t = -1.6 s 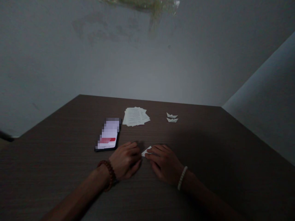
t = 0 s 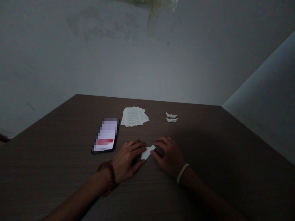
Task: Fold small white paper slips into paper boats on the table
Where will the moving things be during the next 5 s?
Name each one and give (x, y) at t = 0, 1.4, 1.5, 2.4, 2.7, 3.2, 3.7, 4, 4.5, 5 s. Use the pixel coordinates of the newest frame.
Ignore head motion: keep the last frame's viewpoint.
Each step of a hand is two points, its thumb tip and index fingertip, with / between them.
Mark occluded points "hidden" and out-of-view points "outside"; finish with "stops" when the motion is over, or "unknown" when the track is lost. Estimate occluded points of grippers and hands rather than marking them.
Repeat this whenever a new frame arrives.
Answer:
left hand: (144, 160)/(148, 150) (143, 161)/(150, 154) (143, 161)/(150, 155) (146, 166)/(154, 160) (146, 165)/(154, 160) (146, 166)/(155, 158) (146, 167)/(154, 160) (146, 166)/(155, 159) (146, 166)/(155, 158) (146, 166)/(154, 161)
right hand: (153, 151)/(153, 146) (154, 150)/(154, 147) (154, 150)/(154, 149) (154, 149)/(154, 149) (155, 150)/(153, 152) (157, 149)/(154, 154) (159, 155)/(154, 155) (160, 153)/(157, 154) (158, 156)/(154, 155) (159, 157)/(152, 152)

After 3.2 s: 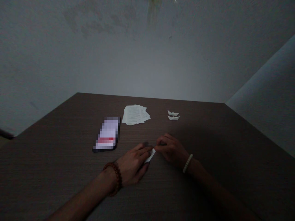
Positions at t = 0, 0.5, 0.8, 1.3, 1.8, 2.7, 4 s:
right hand: (159, 147)/(156, 153) (160, 153)/(156, 153) (162, 151)/(159, 152) (160, 154)/(156, 153) (161, 155)/(154, 151) (160, 154)/(157, 153) (156, 145)/(159, 148)

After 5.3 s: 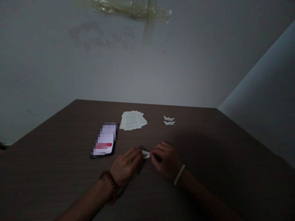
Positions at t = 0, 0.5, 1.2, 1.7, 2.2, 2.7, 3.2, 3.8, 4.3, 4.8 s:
folded white paper slip: (146, 155) (144, 155) (143, 151) (143, 153) (146, 157) (146, 157) (146, 157) (146, 159) (148, 161) (145, 160)
left hand: (142, 160)/(144, 157) (140, 156)/(142, 151) (139, 149)/(137, 146) (139, 149)/(141, 148) (142, 156)/(146, 150) (141, 158)/(147, 155) (140, 160)/(146, 157) (139, 161)/(143, 157) (140, 162)/(146, 159) (140, 157)/(142, 158)
right hand: (152, 154)/(151, 156) (149, 157)/(149, 159) (151, 152)/(152, 157) (147, 157)/(150, 161) (150, 153)/(147, 153) (151, 155)/(148, 154) (154, 157)/(148, 154) (150, 153)/(152, 158) (151, 154)/(152, 158) (149, 162)/(149, 156)

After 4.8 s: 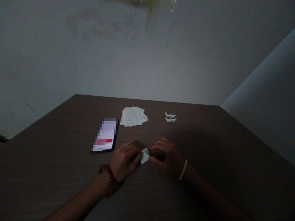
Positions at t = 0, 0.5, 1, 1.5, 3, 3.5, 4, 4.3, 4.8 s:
left hand: (140, 153)/(143, 154) (141, 156)/(146, 155) (139, 159)/(146, 156) (139, 160)/(146, 157) (140, 162)/(145, 159) (140, 162)/(145, 161) (140, 164)/(145, 158) (140, 164)/(144, 163) (140, 162)/(144, 159)
right hand: (149, 159)/(150, 153) (152, 156)/(149, 156) (154, 157)/(150, 156) (154, 158)/(147, 153) (155, 159)/(150, 155) (156, 164)/(153, 162) (155, 161)/(149, 156) (150, 157)/(150, 157) (149, 157)/(145, 152)

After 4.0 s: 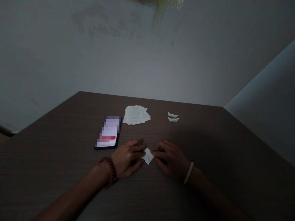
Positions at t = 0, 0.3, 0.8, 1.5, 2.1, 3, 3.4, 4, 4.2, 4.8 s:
folded white paper slip: (148, 156) (147, 156) (147, 156) (147, 156) (146, 155) (147, 154) (148, 151) (149, 149) (150, 149) (150, 152)
left hand: (142, 161)/(147, 156) (142, 161)/(146, 161) (142, 159)/(146, 157) (141, 160)/(142, 160) (140, 162)/(139, 164) (143, 158)/(141, 159) (146, 157)/(148, 152) (146, 151)/(144, 149) (146, 151)/(143, 153) (146, 154)/(145, 155)
right hand: (157, 159)/(151, 154) (153, 155)/(152, 155) (152, 155)/(147, 150) (152, 155)/(148, 150) (148, 155)/(147, 149) (153, 159)/(149, 156) (154, 151)/(151, 152) (154, 152)/(152, 148) (154, 152)/(154, 147) (151, 158)/(155, 156)

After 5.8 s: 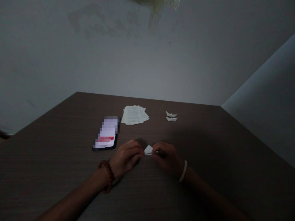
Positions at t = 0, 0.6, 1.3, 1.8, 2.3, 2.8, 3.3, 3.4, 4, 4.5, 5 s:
folded white paper slip: (148, 150) (148, 151) (149, 148) (150, 148) (149, 148) (149, 148) (147, 150) (147, 152) (146, 156) stops
right hand: (151, 156)/(153, 155) (152, 155)/(152, 158) (150, 156)/(152, 149) (151, 155)/(152, 144) (150, 155)/(153, 147) (150, 155)/(152, 145) (151, 152)/(154, 156) (151, 154)/(154, 156) (150, 154)/(149, 149) (151, 154)/(150, 148) (150, 156)/(146, 157)

